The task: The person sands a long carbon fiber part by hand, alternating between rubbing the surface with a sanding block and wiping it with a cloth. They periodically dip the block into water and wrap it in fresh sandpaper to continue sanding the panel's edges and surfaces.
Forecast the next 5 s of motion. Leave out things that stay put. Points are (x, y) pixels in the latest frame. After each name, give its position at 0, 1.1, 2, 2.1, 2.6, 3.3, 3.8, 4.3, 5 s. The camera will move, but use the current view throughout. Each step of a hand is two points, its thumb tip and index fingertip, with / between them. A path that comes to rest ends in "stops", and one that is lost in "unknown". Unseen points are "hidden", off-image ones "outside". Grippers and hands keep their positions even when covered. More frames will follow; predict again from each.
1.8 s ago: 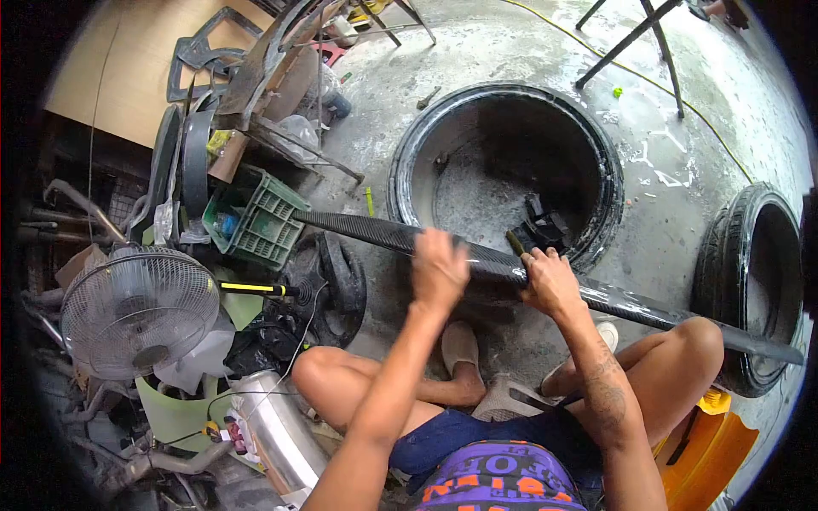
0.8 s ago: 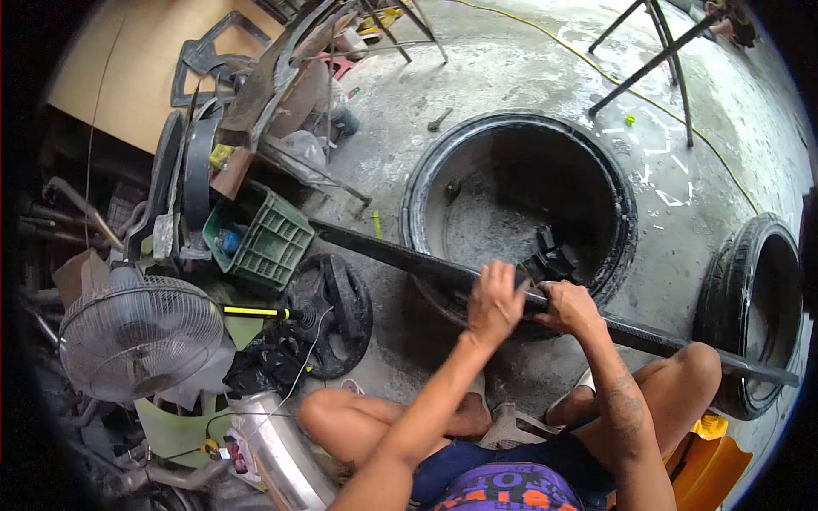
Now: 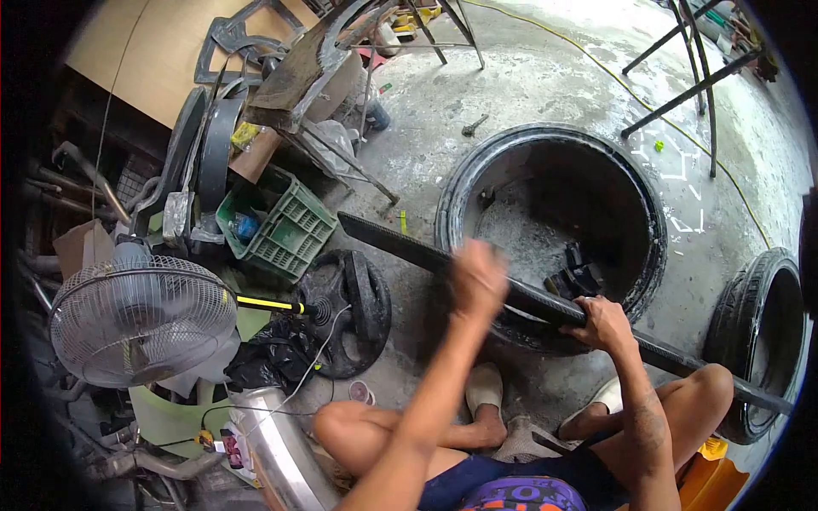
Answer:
long carbon fiber panel: (557, 309) (571, 318) (565, 312) (563, 312) (552, 308) (555, 309) (560, 307) (557, 309) (560, 300)
small gray sanding block: (487, 254) (515, 266) (550, 295) (481, 259) (395, 224) (487, 253) (524, 272) (483, 248) (483, 244)
black sandpaper sheet: (491, 253) (519, 266) (555, 295) (485, 257) (399, 222) (491, 251) (528, 273) (482, 246) (483, 244)
left hand: (501, 252)/(488, 253) (531, 278)/(522, 274) (557, 293)/(543, 283) (498, 260)/(485, 254) (421, 225)/(410, 226) (487, 249)/(476, 247) (527, 264)/(508, 254) (496, 251)/(484, 240) (506, 244)/(498, 241)

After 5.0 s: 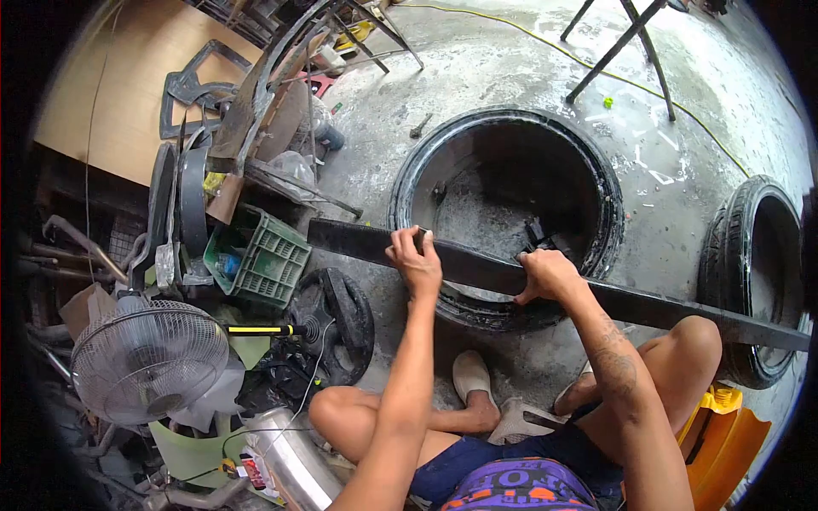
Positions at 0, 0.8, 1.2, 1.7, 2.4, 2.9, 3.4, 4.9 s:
long carbon fiber panel: (511, 277) (512, 277) (512, 276) (521, 276) (514, 274) (513, 273) (512, 274) (527, 289)
small gray sanding block: (419, 239) (434, 245) (453, 247) (504, 277) (445, 248) (453, 257) (386, 236) (482, 289)
black sandpaper sheet: (419, 239) (436, 243) (457, 244) (506, 278) (447, 246) (454, 259) (388, 233) (486, 289)
left hand: (442, 235)/(433, 233) (451, 241)/(444, 237) (464, 244)/(457, 240) (505, 275)/(496, 263) (453, 247)/(445, 241) (455, 255)/(442, 249) (405, 232)/(397, 232) (488, 286)/(475, 281)
right hand: (522, 300)/(532, 270) (522, 301)/(531, 270) (521, 300)/(530, 266) (522, 299)/(530, 266) (522, 299)/(528, 262) (523, 299)/(529, 262) (522, 300)/(527, 260) (531, 316)/(551, 280)

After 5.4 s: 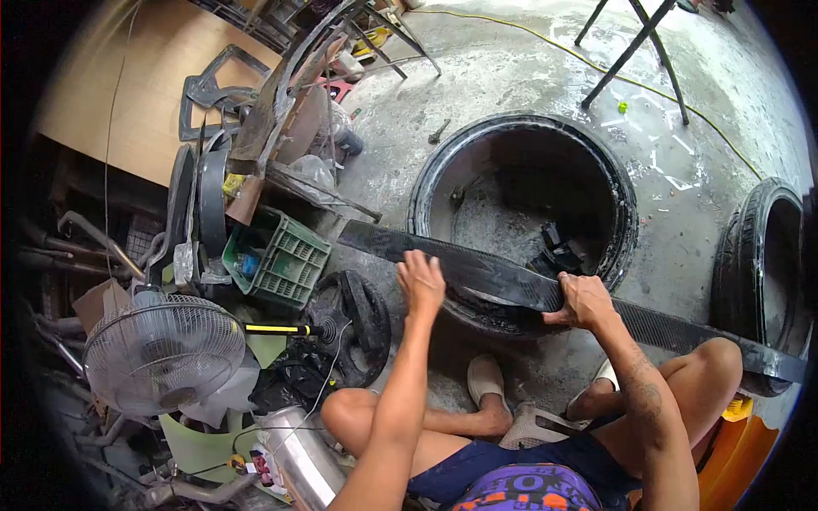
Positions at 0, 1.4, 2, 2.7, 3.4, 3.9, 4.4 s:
long carbon fiber panel: (542, 293) (530, 286) (515, 291) stops
small gray sanding block: (424, 263) (423, 267) (449, 293) (459, 291) (459, 295) (414, 284) (464, 296)
black sandpaper sheet: (427, 261) (424, 268) (449, 297) (459, 293) (460, 297) (416, 285) (465, 298)
left hand: (448, 264)/(438, 262) (432, 264)/(422, 260) (452, 289)/(445, 283) (459, 286)/(455, 281) (457, 289)/(452, 286) (428, 278)/(424, 276) (462, 290)/(456, 285)
right hand: (544, 319)/(566, 285) (519, 321)/(531, 264) (528, 316)/(516, 261) stops

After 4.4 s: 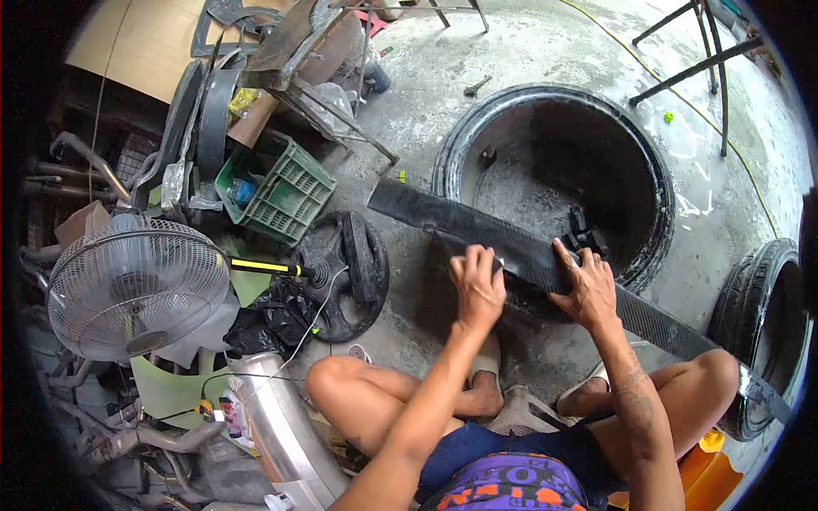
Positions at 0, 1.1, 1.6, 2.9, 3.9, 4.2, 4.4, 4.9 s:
long carbon fiber panel: (547, 267) (550, 267) (547, 266) (531, 287) (598, 289) (594, 286) (604, 291) (644, 317)
small gray sanding block: (493, 264) (497, 250) (429, 206) (542, 328) (496, 212) (368, 185) (387, 193) (588, 235)
black sandpaper sheet: (495, 267) (499, 252) (430, 206) (580, 295) (679, 268) (678, 268) (693, 257) (681, 262)
left hand: (493, 258)/(487, 250) (491, 241)/(486, 240) (447, 211)/(447, 209) (536, 287)/(561, 293) (502, 222)/(498, 218) (381, 188)/(373, 184) (394, 195)/(384, 189) (586, 224)/(579, 219)
right hand: (557, 297)/(559, 238) (556, 300)/(559, 241) (555, 296)/(560, 239) (591, 294)/(603, 289) (682, 274)/(683, 278) (683, 272)/(686, 275) (696, 259)/(704, 262) (670, 269)/(680, 252)

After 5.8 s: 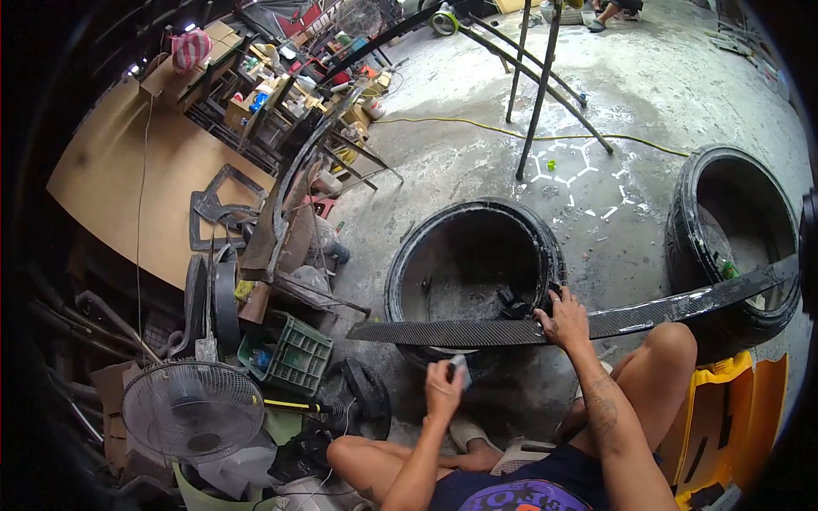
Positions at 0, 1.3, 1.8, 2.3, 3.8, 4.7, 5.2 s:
long carbon fiber panel: (527, 332) (505, 335) (508, 334) (505, 333) (527, 319) (516, 333) (513, 334)
small gray sanding block: (460, 372) (380, 341) (439, 320) (431, 326) hidden hidden hidden
black sandpaper sheet: (552, 298) (557, 292) (557, 292) (562, 291) (595, 248) (575, 307) (575, 304)
pedestal fan with wire cage: (192, 410) (192, 410) (192, 410) (192, 410) (192, 410) (195, 395) (196, 389)
left hand: (462, 369)/(451, 366) (388, 337)/(381, 337) (442, 316)/(435, 313) (440, 323)/(431, 327) (149, 413)/(128, 409) (133, 387)/(113, 380) (139, 357)/(112, 360)
right hand: (536, 313)/(553, 293) (550, 308)/(558, 289) (550, 305)/(559, 288) (559, 305)/(565, 284) (594, 259)/(598, 244) (574, 347)/(580, 303) (574, 348)/(579, 303)

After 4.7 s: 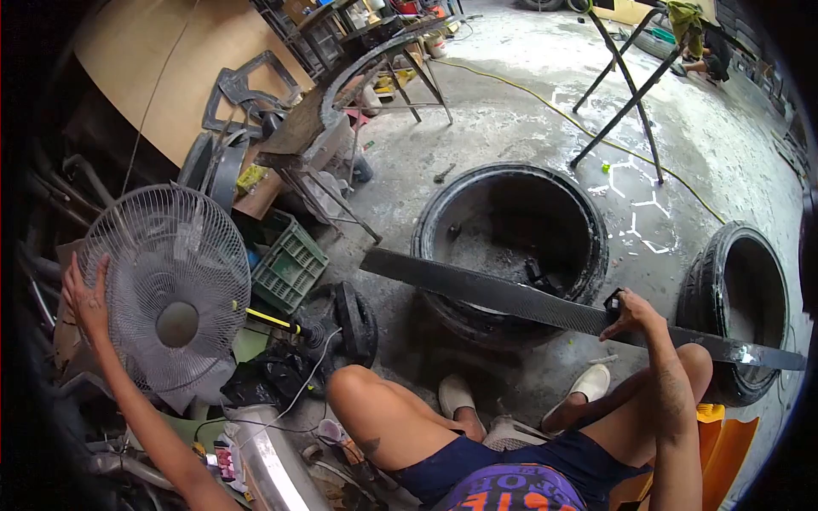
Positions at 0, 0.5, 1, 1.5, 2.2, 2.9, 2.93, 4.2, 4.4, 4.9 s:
small gray sanding block: hidden hidden hidden hidden hidden hidden hidden (519, 342) (516, 347) (455, 345)
black sandpaper sheet: (613, 304) (615, 301) (615, 302) (618, 303) (614, 301) (612, 299) (612, 298) (510, 334) (517, 330) (520, 356)
pedestal fan with wire cage: (166, 287) (170, 279) (186, 294) stops
left hand: (94, 266)/(72, 254) (112, 226)/(78, 226) (515, 395)/(516, 376) (525, 407)/(526, 399) (510, 410)/(511, 404) (511, 415)/(512, 403) (512, 414)/(513, 402) (513, 352)/(504, 345) (509, 344)/(500, 338) (475, 348)/(464, 336)
right hand: (603, 341)/(615, 302) (603, 341)/(615, 302) (603, 342)/(616, 300) (607, 344)/(617, 301) (607, 340)/(615, 300) (605, 336)/(615, 301) (605, 335)/(615, 301) (529, 337)/(516, 339) (531, 340)/(524, 340) (530, 355)/(544, 322)

